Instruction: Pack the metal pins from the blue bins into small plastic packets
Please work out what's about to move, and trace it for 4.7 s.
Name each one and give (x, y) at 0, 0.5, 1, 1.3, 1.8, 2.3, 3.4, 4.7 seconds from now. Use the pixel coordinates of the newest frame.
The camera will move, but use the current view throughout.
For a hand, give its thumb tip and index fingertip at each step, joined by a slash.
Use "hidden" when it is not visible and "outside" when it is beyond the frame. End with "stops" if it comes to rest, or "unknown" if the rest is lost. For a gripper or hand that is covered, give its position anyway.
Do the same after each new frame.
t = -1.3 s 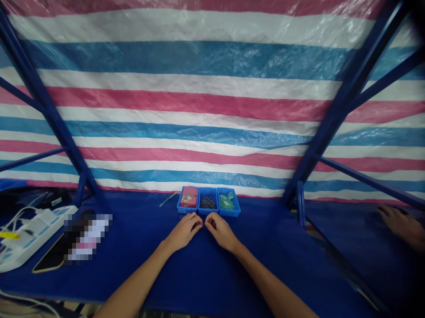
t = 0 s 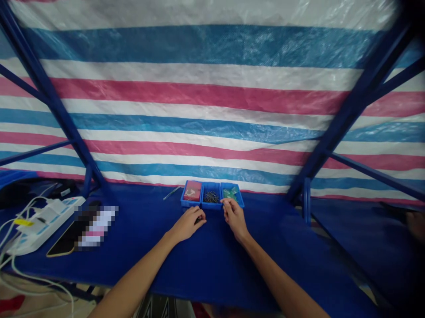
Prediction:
right hand: (225, 200)/(221, 202) (220, 206)/(219, 200) (221, 202)/(221, 208) (221, 201)/(221, 212) (220, 205)/(221, 209) (221, 202)/(222, 210) (208, 221)/(206, 221) (208, 220)/(206, 220)

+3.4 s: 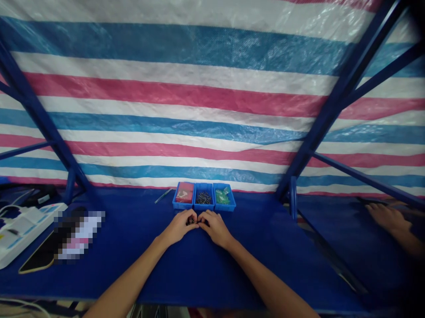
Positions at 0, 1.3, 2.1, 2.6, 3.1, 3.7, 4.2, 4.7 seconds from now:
thin metal pin: hidden hidden hidden hidden (202, 221) (209, 207) (212, 202) (212, 204)
left hand: (199, 225)/(196, 223) (199, 224)/(197, 220) (199, 223)/(196, 221) (197, 221)/(198, 221) (196, 220)/(196, 220) (197, 224)/(196, 219) (195, 220)/(195, 222) (192, 219)/(197, 222)
right hand: (200, 223)/(199, 223) (200, 222)/(199, 222) (200, 221)/(199, 223) (203, 219)/(202, 222) (208, 212)/(203, 216) (211, 205)/(210, 213) (214, 205)/(214, 212) (213, 207)/(214, 209)

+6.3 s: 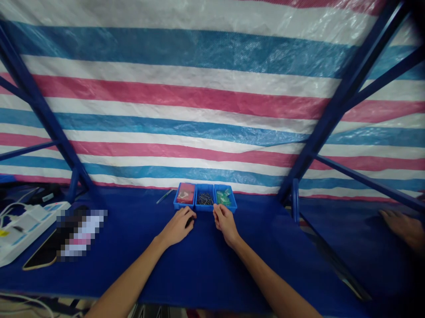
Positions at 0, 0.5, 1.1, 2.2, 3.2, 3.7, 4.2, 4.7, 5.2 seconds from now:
right hand: (214, 204)/(216, 215) (205, 214)/(203, 212) (201, 223)/(200, 224) (202, 221)/(201, 222) (211, 206)/(207, 210) (211, 208)/(208, 209) (213, 206)/(211, 210) (210, 208)/(211, 216) (211, 207)/(210, 210)

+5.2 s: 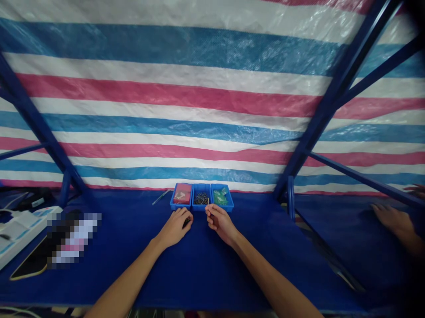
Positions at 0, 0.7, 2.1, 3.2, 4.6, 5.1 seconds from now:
thin metal pin: hidden hidden (197, 216) (206, 207) stops
right hand: (208, 207)/(207, 210) (208, 206)/(208, 213) (202, 214)/(203, 216) (207, 211)/(206, 206) (208, 208)/(206, 204) (207, 207)/(208, 206)

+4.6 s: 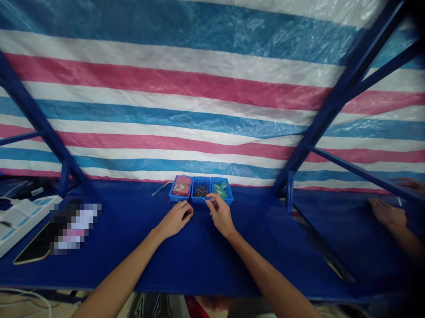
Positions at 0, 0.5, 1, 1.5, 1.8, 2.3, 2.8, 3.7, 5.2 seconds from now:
right hand: (208, 201)/(206, 197) (207, 200)/(208, 199) (207, 201)/(208, 201) (209, 199)/(209, 190) (199, 211)/(192, 207) (198, 215)/(194, 215) (204, 206)/(201, 207) (205, 202)/(201, 202) (205, 204)/(205, 204)

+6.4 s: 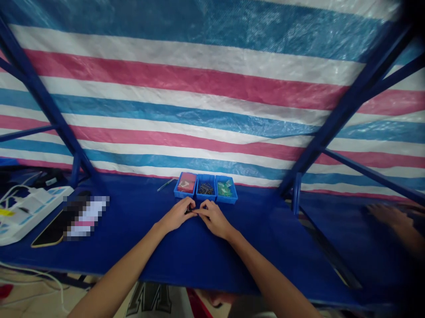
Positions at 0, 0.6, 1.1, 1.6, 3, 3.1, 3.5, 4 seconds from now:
thin metal pin: hidden (204, 202) (206, 202) (212, 195) hidden hidden hidden hidden
right hand: (201, 214)/(193, 213) (207, 203)/(205, 201) (209, 203)/(208, 201) (214, 194)/(215, 206) (203, 212)/(191, 211) (203, 212)/(193, 211) (205, 209)/(204, 212) (207, 203)/(206, 201)

